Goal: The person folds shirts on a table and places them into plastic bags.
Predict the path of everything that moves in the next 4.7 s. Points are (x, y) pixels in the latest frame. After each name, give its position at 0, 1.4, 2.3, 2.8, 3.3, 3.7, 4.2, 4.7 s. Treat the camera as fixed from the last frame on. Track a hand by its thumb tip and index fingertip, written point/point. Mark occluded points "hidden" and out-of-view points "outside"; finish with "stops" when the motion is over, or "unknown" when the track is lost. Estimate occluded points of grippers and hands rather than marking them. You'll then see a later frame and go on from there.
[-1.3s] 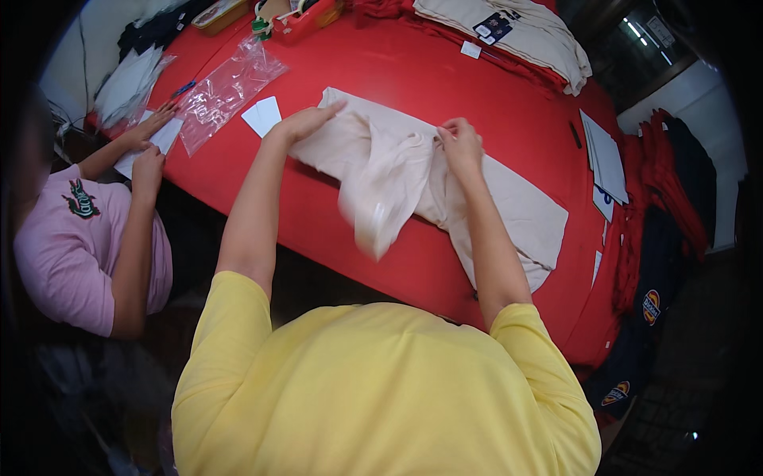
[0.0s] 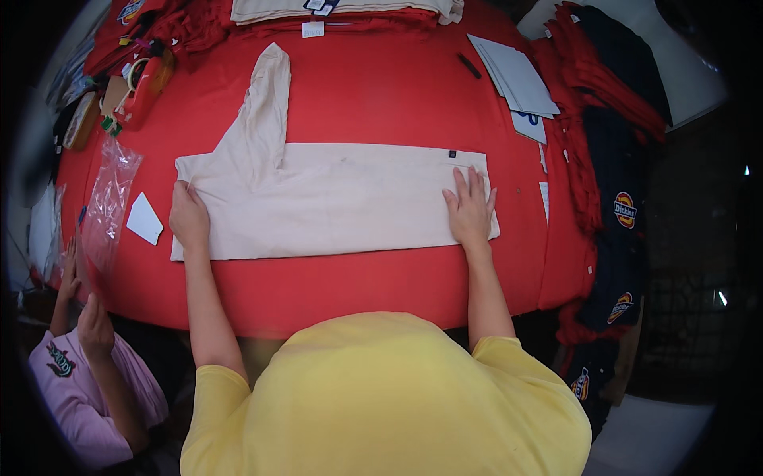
beige long-sleeved shirt: (334, 199) (334, 199) (334, 199) (334, 199) (334, 199) (314, 200) (313, 203) (334, 189)
white cardboard sheet: hidden (194, 122) (186, 87) (395, 78) (510, 80) stops
left hand: (190, 185)/(187, 188) (197, 188)/(191, 189) (162, 158)/(159, 140) (262, 192)/(254, 161) (203, 202)/(186, 177) (214, 192)/(199, 172) (208, 191)/(201, 178) (201, 190)/(210, 181)
right hand: (455, 188)/(465, 171) (549, 241)/(556, 259) (382, 190)/(377, 178) (420, 122)/(417, 111) (531, 82)/(538, 82) (269, 90)/(253, 87) (324, 135)/(314, 116) (374, 227)/(354, 214)

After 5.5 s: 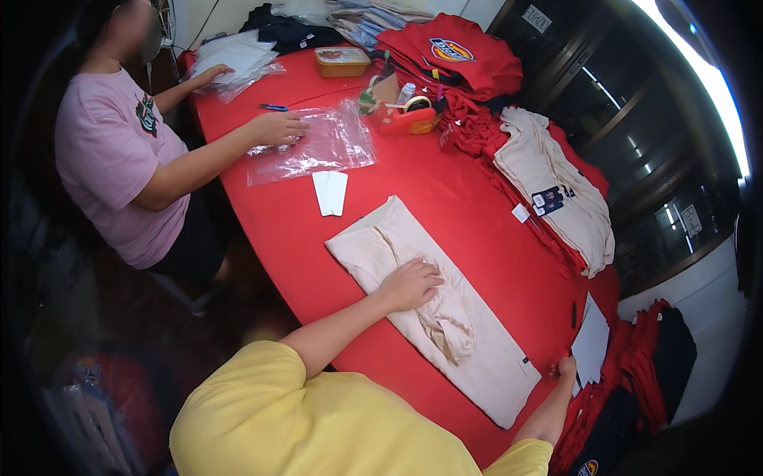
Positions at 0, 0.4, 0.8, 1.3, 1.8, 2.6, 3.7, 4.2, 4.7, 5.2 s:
white cardboard sheet: (591, 343) (590, 341) (604, 355) (595, 343) stops
left hand: (435, 291)/(441, 283) (434, 290)/(440, 281) (435, 290)/(440, 281) (425, 286)/(432, 277) (421, 279)/(429, 272) (454, 304)/(460, 294) (455, 395)/(477, 375) (460, 379)/(481, 374) (465, 375)/(483, 370) (466, 366)/(480, 360)
right hand: (563, 362)/(559, 359) (558, 354)/(557, 350) (570, 368)/(572, 364) (562, 342)/(571, 334) (546, 384)/(548, 386) (459, 348)/(475, 332) (525, 322)/(527, 319) (516, 336)/(511, 332) (506, 335)/(499, 340) (507, 340)/(501, 340)

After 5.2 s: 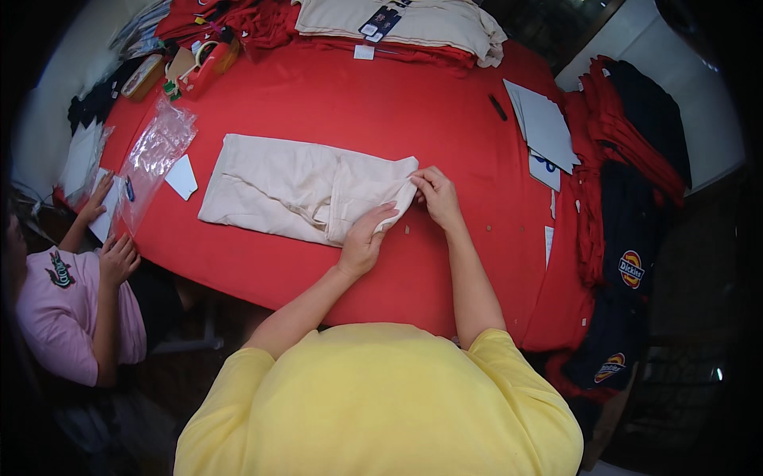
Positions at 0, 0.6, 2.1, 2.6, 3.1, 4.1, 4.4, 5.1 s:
beige long-sleeved shirt: (310, 190) (300, 194) (335, 194) (337, 197) (339, 189) (350, 197) stops
left hand: (386, 227)/(394, 212) (403, 214)/(379, 188) (299, 241)/(291, 237) (285, 235)/(276, 208) (269, 229)/(268, 218) (273, 212)/(273, 199) (294, 217)/(291, 209) (298, 224)/(297, 213)
right hand: (418, 174)/(414, 178) (410, 180)/(389, 188) (317, 184)/(322, 146) (308, 202)/(315, 166) (316, 225)/(323, 194) (378, 254)/(389, 246) (381, 254)/(390, 246) (380, 257)/(382, 256)

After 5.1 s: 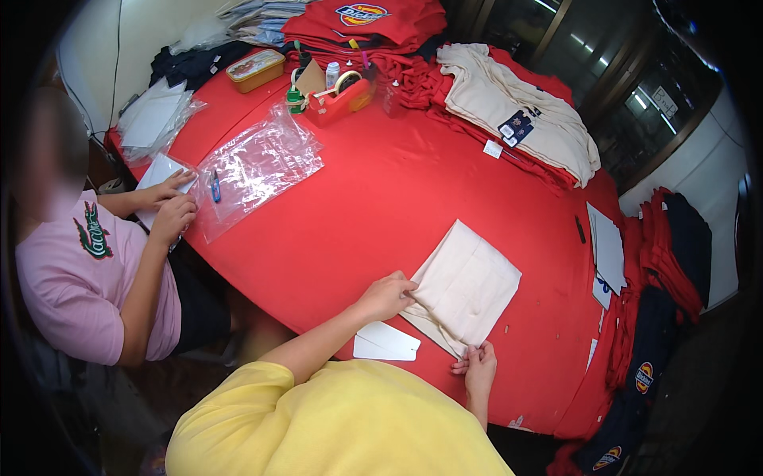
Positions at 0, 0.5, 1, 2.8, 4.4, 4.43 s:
beige long-sleeved shirt: (461, 286) (461, 285) (459, 290) (452, 234) (408, 299) (408, 299)
left hand: (413, 301)/(411, 289) (408, 297)/(400, 295) (408, 295)/(395, 293) (442, 295)/(456, 271) (394, 222)/(396, 223) (392, 223)/(394, 223)
right hand: (472, 346)/(472, 345) (472, 346)/(468, 353) (468, 346)/(464, 353) (466, 266)/(487, 250) (455, 244)/(457, 233) (446, 238)/(449, 222)

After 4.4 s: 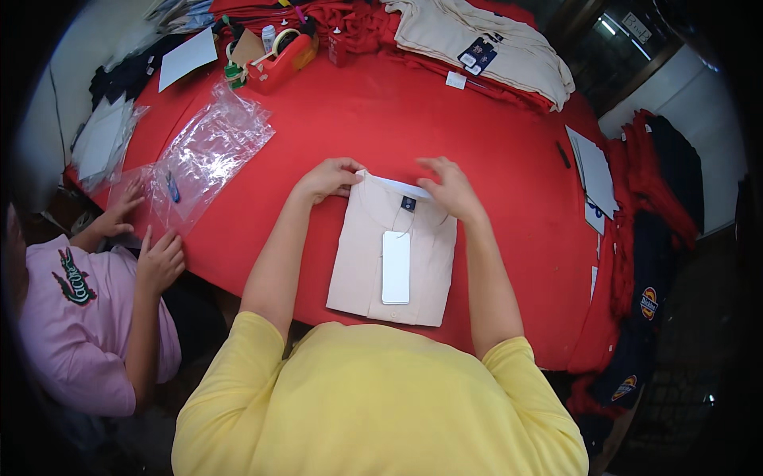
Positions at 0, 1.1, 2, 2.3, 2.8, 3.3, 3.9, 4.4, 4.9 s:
black thread snips: (563, 155) (563, 155) (563, 155) (563, 155) (561, 155) (484, 159) (365, 180) (369, 176) (562, 202)
left hand: (361, 174)/(364, 174) (436, 210)/(430, 195) (359, 184)/(356, 181) (352, 180)/(348, 180) (351, 169)/(346, 169) (341, 152)/(343, 156) (350, 151)/(347, 158) (347, 150)/(344, 155) (293, 247)/(291, 261)
right hand: (423, 180)/(422, 163) (454, 197)/(454, 195) (529, 227)/(526, 226) (583, 217)/(580, 216) (558, 160)/(562, 153) (483, 166)/(480, 158) (364, 189)/(373, 185) (371, 180)/(377, 179) (555, 199)/(564, 194)

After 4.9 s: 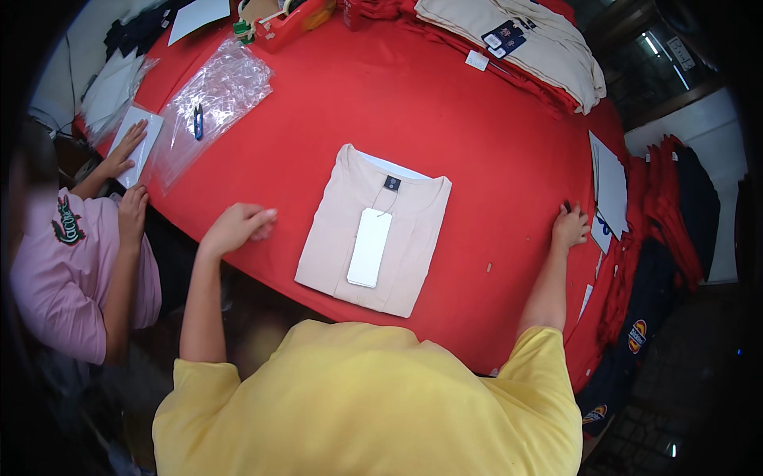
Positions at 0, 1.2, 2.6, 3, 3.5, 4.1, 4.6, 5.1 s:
beige long-sleeved shirt: (373, 233) (291, 91) (189, 92) (186, 81) stops
beige long-sleeved shirt: (519, 40) (519, 40) (519, 40) (519, 40) (509, 28) (499, 18) (418, 184) (396, 186)
left hand: (272, 212)/(271, 225) (210, 96)/(216, 72) (208, 37)/(208, 33) (308, 74)/(303, 63) (356, 113)/(353, 101) (368, 107)/(366, 106) (395, 132)/(397, 120) (336, 151)/(337, 142)
right hand: (561, 203)/(571, 200) (432, 117)/(405, 84) (269, 87)/(272, 68) (435, 100)/(441, 92) (534, 69)/(536, 59) (563, 75)/(562, 82) (426, 185)/(433, 165) (439, 227)/(446, 207)

